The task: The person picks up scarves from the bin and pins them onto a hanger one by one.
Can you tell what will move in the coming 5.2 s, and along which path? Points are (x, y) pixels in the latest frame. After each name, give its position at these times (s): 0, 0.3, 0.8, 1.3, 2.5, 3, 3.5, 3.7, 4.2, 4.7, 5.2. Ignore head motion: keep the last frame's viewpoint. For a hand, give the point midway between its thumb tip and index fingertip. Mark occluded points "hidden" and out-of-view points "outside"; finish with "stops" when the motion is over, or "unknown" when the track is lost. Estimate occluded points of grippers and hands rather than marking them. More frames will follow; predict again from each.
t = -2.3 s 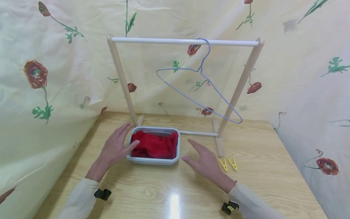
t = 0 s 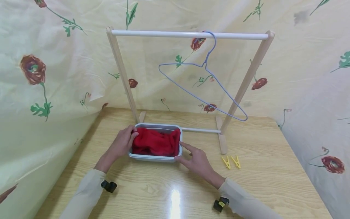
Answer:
red scarf: (156, 142) (156, 142) (156, 141) (156, 142) (157, 141) (157, 141) (158, 141) (158, 141) (157, 140) (154, 135) (153, 133)
left hand: (143, 133) (146, 136) (148, 139) (151, 141) (153, 134) (157, 136) (159, 136) (159, 135) (160, 130) (156, 122) (145, 115)

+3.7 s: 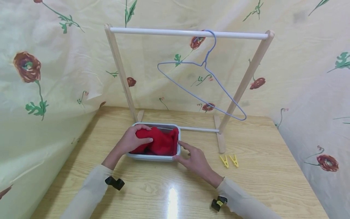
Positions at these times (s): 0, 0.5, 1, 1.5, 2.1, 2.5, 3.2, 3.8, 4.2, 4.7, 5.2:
red scarf: (156, 141) (155, 139) (152, 134) (151, 132) (152, 134) (152, 135) (151, 132) (151, 124) (150, 121) stops
left hand: (157, 134) (159, 130) (155, 122) (144, 114) (150, 116) (151, 118) (149, 111) (141, 94) (141, 89) stops
right hand: (181, 149) (181, 150) (181, 149) (181, 149) (180, 149) (181, 149) (181, 149) (184, 148) (192, 139) (216, 110) (229, 85)

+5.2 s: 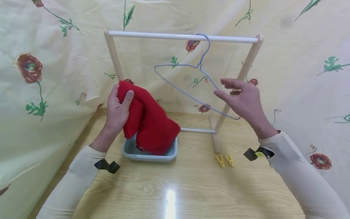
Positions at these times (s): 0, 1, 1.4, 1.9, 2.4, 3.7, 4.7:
red scarf: (149, 120) (150, 116) (154, 111) (157, 99) (163, 91) (184, 111) (185, 109)
blue wire hanger: (198, 83) (198, 80) (200, 75) (197, 89) (195, 104) (192, 102) (192, 99)
left hand: (138, 88) (139, 86) (138, 79) (136, 63) (141, 54) (179, 86) (183, 95)
right hand: (223, 86) (221, 79) (225, 75) (222, 87) (216, 103) (213, 105) (214, 100)

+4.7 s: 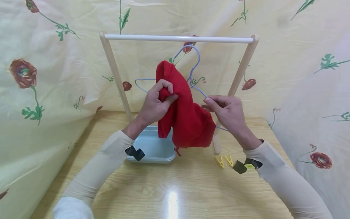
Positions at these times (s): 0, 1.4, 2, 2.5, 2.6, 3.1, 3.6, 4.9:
red scarf: (183, 109) (178, 128) (171, 117) (167, 107) (167, 107) (173, 115) (174, 112) (180, 125)
blue wire hanger: (190, 100) (191, 104) (191, 115) (189, 121) (189, 121) (186, 118) (184, 106) (181, 106)
left hand: (181, 96) (180, 92) (161, 67) (150, 53) (152, 56) (165, 73) (168, 80) (171, 95)
right hand: (211, 100) (213, 106) (211, 114) (210, 121) (209, 121) (205, 120) (204, 110) (205, 112)

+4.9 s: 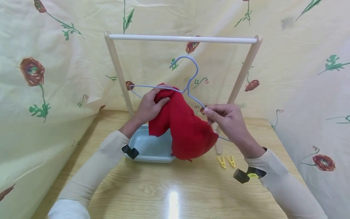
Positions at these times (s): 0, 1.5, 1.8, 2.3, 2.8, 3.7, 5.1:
red scarf: (183, 124) (180, 126) (180, 129) (184, 130) (186, 128) (178, 120) (183, 135)
blue wire hanger: (185, 106) (187, 103) (186, 102) (184, 103) (182, 103) (174, 108) (180, 102)
left hand: (175, 94) (165, 99) (166, 101) (178, 109) (184, 121) (176, 90) (194, 117)
right hand: (209, 111) (211, 106) (209, 104) (208, 106) (208, 107) (201, 113) (207, 102)

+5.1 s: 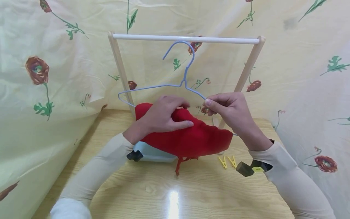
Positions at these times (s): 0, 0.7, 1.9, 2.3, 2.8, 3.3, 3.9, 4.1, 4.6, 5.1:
red scarf: (184, 135) (185, 138) (185, 144) (186, 145) (184, 137) (180, 137) (181, 151) (181, 150) (184, 147) (186, 143)
blue wire hanger: (182, 102) (182, 103) (180, 109) (181, 110) (177, 113) (174, 112) (177, 115) (176, 116) (180, 111) (181, 109)
left hand: (196, 118) (205, 127) (200, 125) (193, 136) (197, 117) (198, 113) (195, 142) (197, 139) (204, 138) (196, 122)
right hand: (209, 102) (210, 105) (207, 111) (210, 110) (205, 117) (204, 115) (206, 114) (205, 115) (208, 112) (209, 111)

